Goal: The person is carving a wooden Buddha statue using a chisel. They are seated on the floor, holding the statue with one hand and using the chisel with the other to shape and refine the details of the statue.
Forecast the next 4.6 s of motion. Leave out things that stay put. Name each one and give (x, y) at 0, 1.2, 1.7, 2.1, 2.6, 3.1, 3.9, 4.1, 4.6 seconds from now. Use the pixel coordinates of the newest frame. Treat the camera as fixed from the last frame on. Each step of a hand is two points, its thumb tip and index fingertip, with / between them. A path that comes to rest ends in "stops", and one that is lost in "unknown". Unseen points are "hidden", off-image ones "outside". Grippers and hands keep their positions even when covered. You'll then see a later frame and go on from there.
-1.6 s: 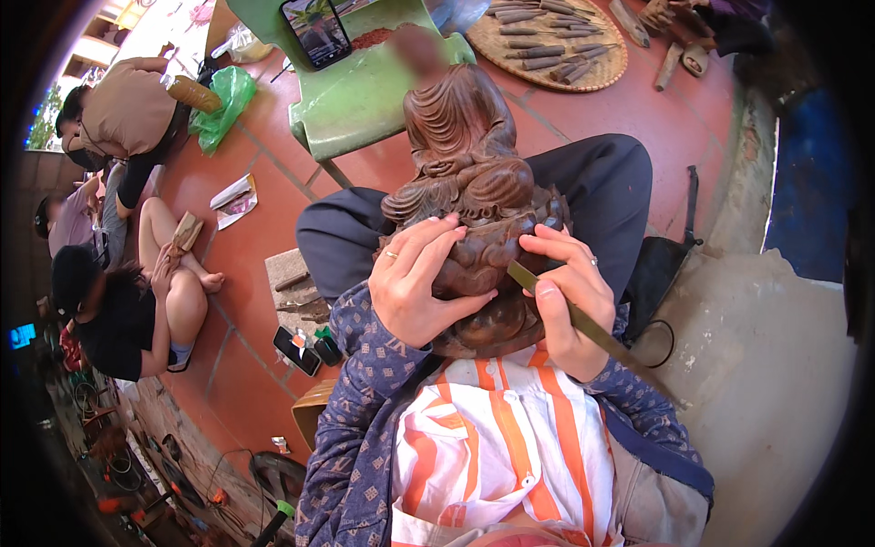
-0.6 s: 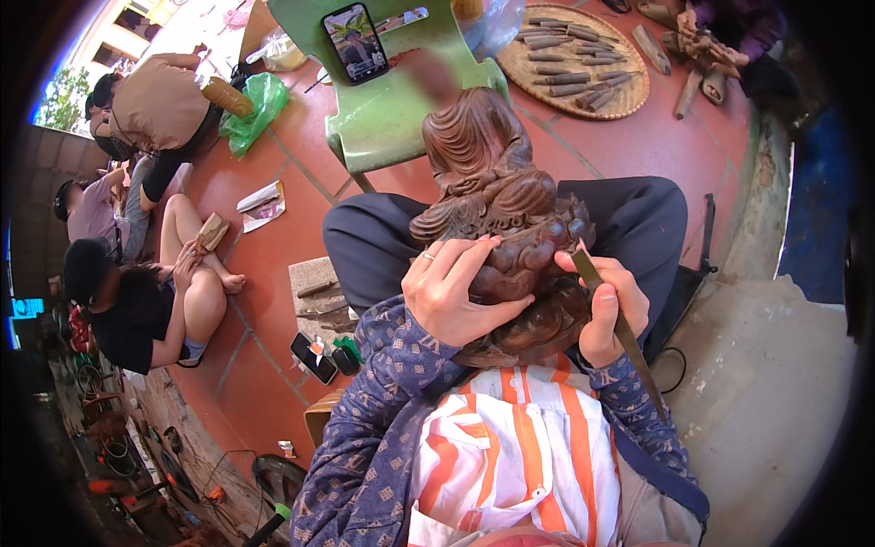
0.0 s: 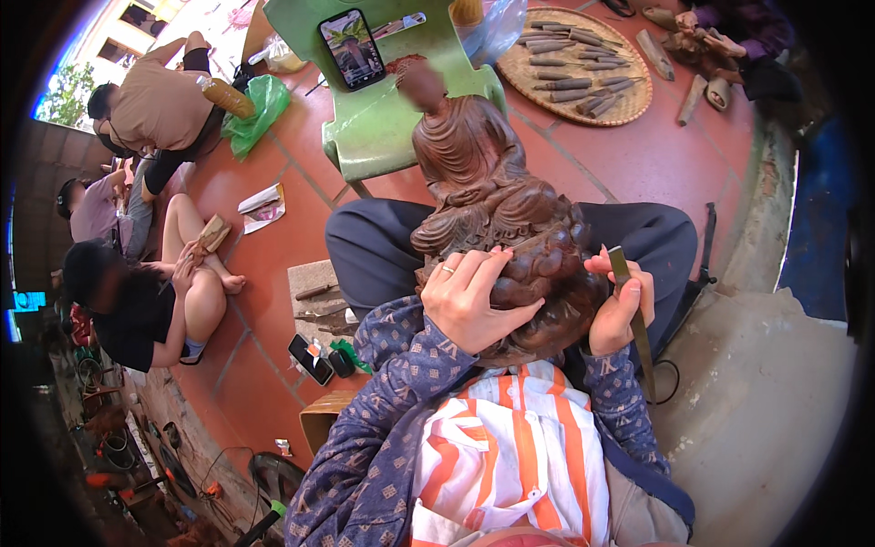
flat metal chisel: (634, 317) (644, 272) (656, 246) (647, 260) (641, 281) (640, 288) (637, 288) (640, 285) (656, 287)
left hand: (527, 296)/(509, 252) (548, 277)/(524, 240) (574, 261)/(552, 220) (551, 280)/(534, 237) (530, 296)/(512, 256) (527, 304)/(507, 265) (523, 310)/(512, 268) (525, 310)/(516, 264) (525, 312)/(518, 262)
right hand: (634, 279)/(610, 267) (643, 235)/(618, 238) (653, 203)/(631, 203) (640, 221)/(618, 230) (631, 241)/(607, 253) (627, 250)/(603, 263) (625, 252)/(602, 265) (629, 248)/(608, 262) (649, 252)/(625, 260)

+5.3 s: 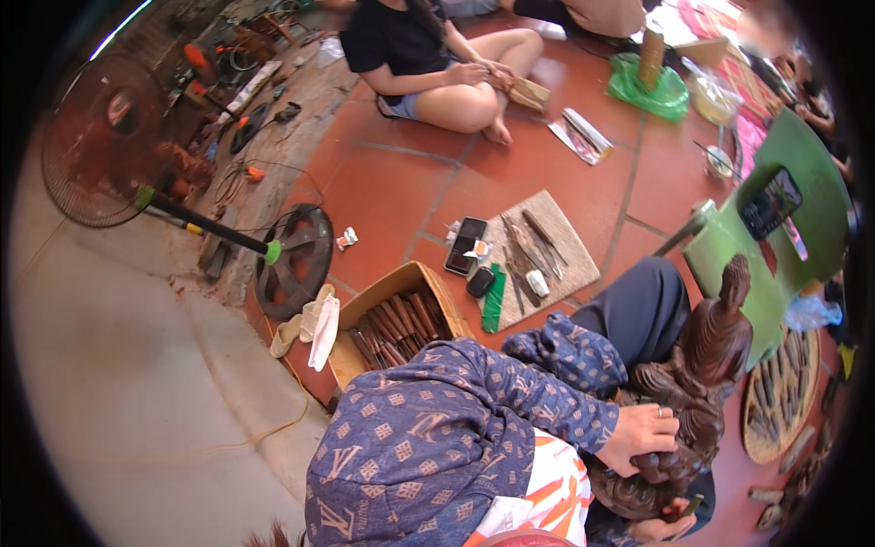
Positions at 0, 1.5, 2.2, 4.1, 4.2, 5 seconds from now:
wooden Buddha statue: (690, 390) (666, 396) (675, 405) (674, 398) stops
flat metal chisel: (688, 511) hidden (663, 530) stops
left hand: (629, 469)/(670, 448) (671, 327)/(679, 295) (669, 327)/(678, 294) (676, 334)/(684, 298) stops

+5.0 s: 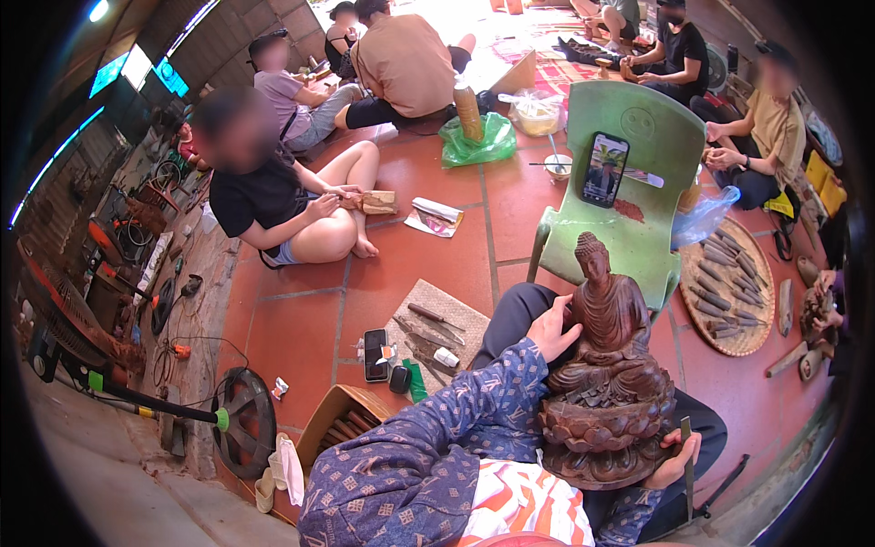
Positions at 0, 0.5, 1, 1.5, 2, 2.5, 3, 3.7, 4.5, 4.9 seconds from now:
flat metal chisel: (688, 466) (689, 466) (687, 461) (687, 462) (686, 462) (691, 461) (653, 494) (693, 468) stops
right hand: (700, 437)/(680, 440) (700, 437)/(679, 440) (695, 435)/(674, 437) (695, 436)/(675, 439) (694, 436)/(674, 438) (678, 428)/(666, 429) (640, 458)/(637, 459) (704, 439)/(695, 429) stops

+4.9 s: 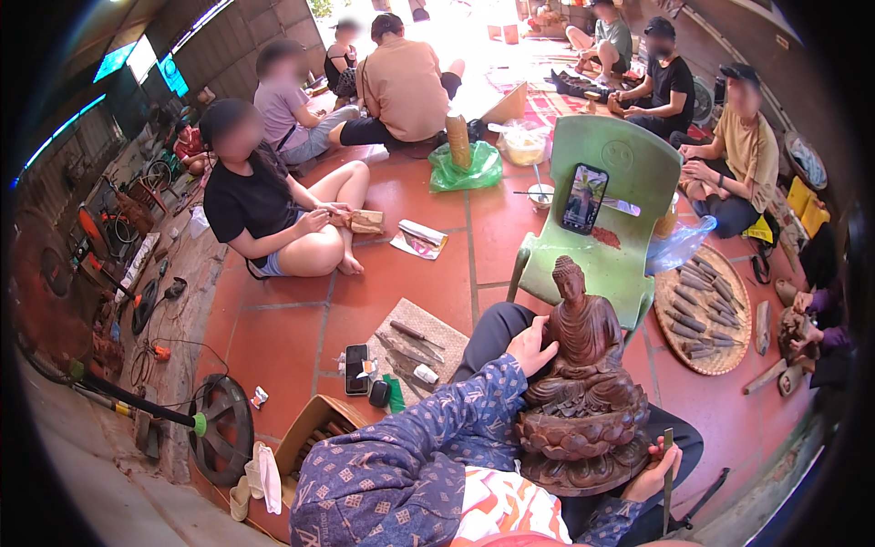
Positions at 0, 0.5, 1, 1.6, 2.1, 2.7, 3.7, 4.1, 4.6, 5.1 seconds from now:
wooden Buddha statue: (585, 383) (585, 383) (574, 390) (577, 387) (579, 388) (575, 391) stops
right hand: (678, 447)/(669, 439) (677, 447)/(668, 440) (671, 448)/(660, 443) (671, 448)/(658, 442) (670, 447)/(656, 443) stops

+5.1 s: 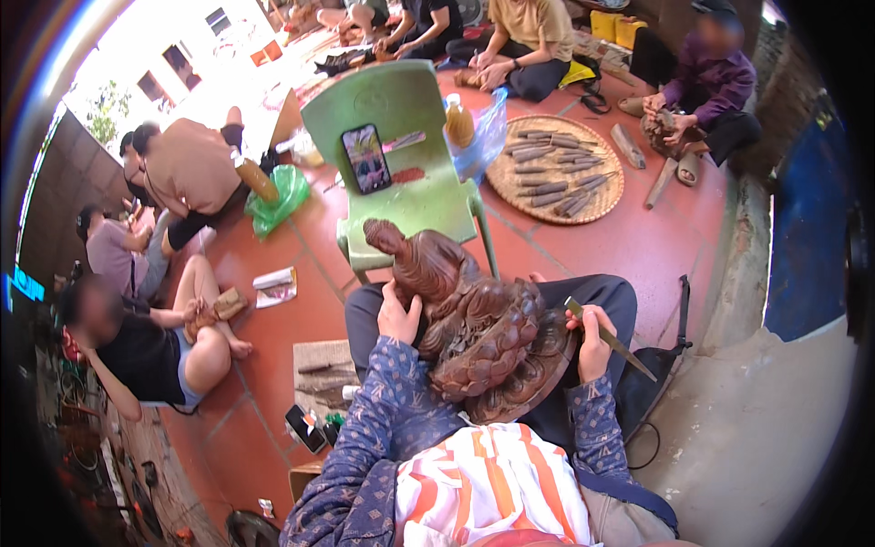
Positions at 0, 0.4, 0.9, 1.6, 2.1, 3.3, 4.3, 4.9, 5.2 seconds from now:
wooden Buddha statue: (468, 317) (464, 308) (451, 309) stops
flat metal chisel: (610, 338) (619, 334) (555, 190) (495, 184) (440, 155) (373, 199) (450, 193) (467, 202) (433, 197)
smartphone with lit screen: (365, 159) (365, 159) (360, 155) (359, 159) (302, 205) (277, 284) (279, 244) (349, 182) (322, 173)
green plastic chair: (401, 183) (401, 183) (401, 183) (404, 184) (360, 179) (347, 207) (365, 186) (387, 181) (353, 178)
left hand: (416, 296)/(395, 279) (362, 273)/(350, 256) (337, 164)/(338, 163) (337, 168)/(344, 166) (288, 218)/(295, 208) (266, 298)/(271, 284) (269, 252)/(278, 240) (330, 188)/(337, 186) (335, 177)/(343, 178)
right hand: (591, 309)/(576, 316) (613, 308)/(588, 311) (537, 173)/(527, 196) (490, 191)/(486, 209) (427, 164)/(444, 177) (382, 219)/(399, 192) (439, 195)/(449, 200) (456, 218)/(467, 223) (452, 216)/(460, 219)

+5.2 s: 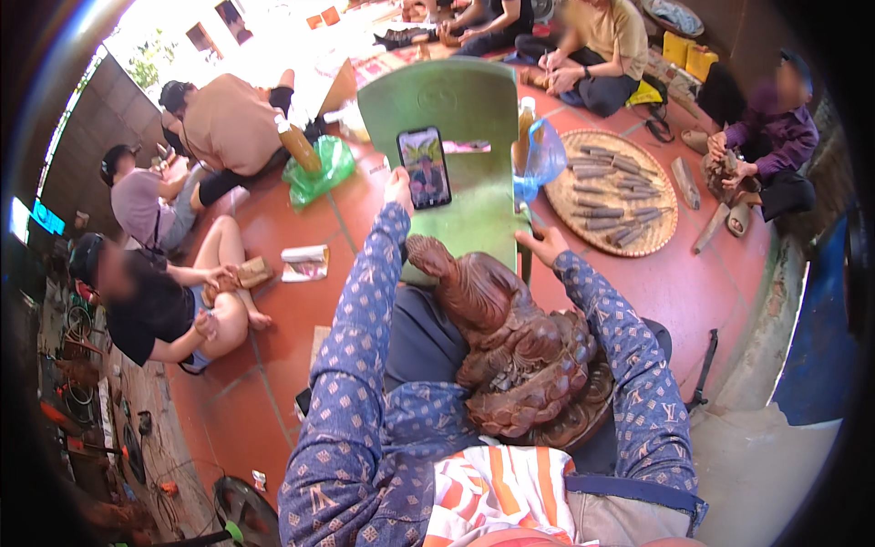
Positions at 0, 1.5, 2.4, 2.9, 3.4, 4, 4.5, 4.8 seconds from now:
wooden Buddha statue: (513, 342) (542, 355) (550, 364) (565, 364) (561, 361) stops
flat metal chisel: (530, 223) (648, 363) (659, 413) (643, 462) (609, 462) (619, 462) (618, 469) (616, 470)
smartphone with lit screen: (424, 168) (472, 170) stops
green plastic chair: (458, 185) (499, 206) stops
left hand: (437, 176)/(444, 178) (477, 239)/(464, 231) (500, 234)/(494, 224) (509, 280)/(476, 230) (546, 433)/(567, 369) (549, 434)/(578, 387) stops
right hand: (544, 247)/(551, 250) (642, 369)/(637, 366) (659, 394)/(642, 395) (647, 447)/(630, 434) (587, 433)/(593, 428) (590, 433)/(592, 428) (587, 441)/(590, 436) (586, 443)/(588, 437)

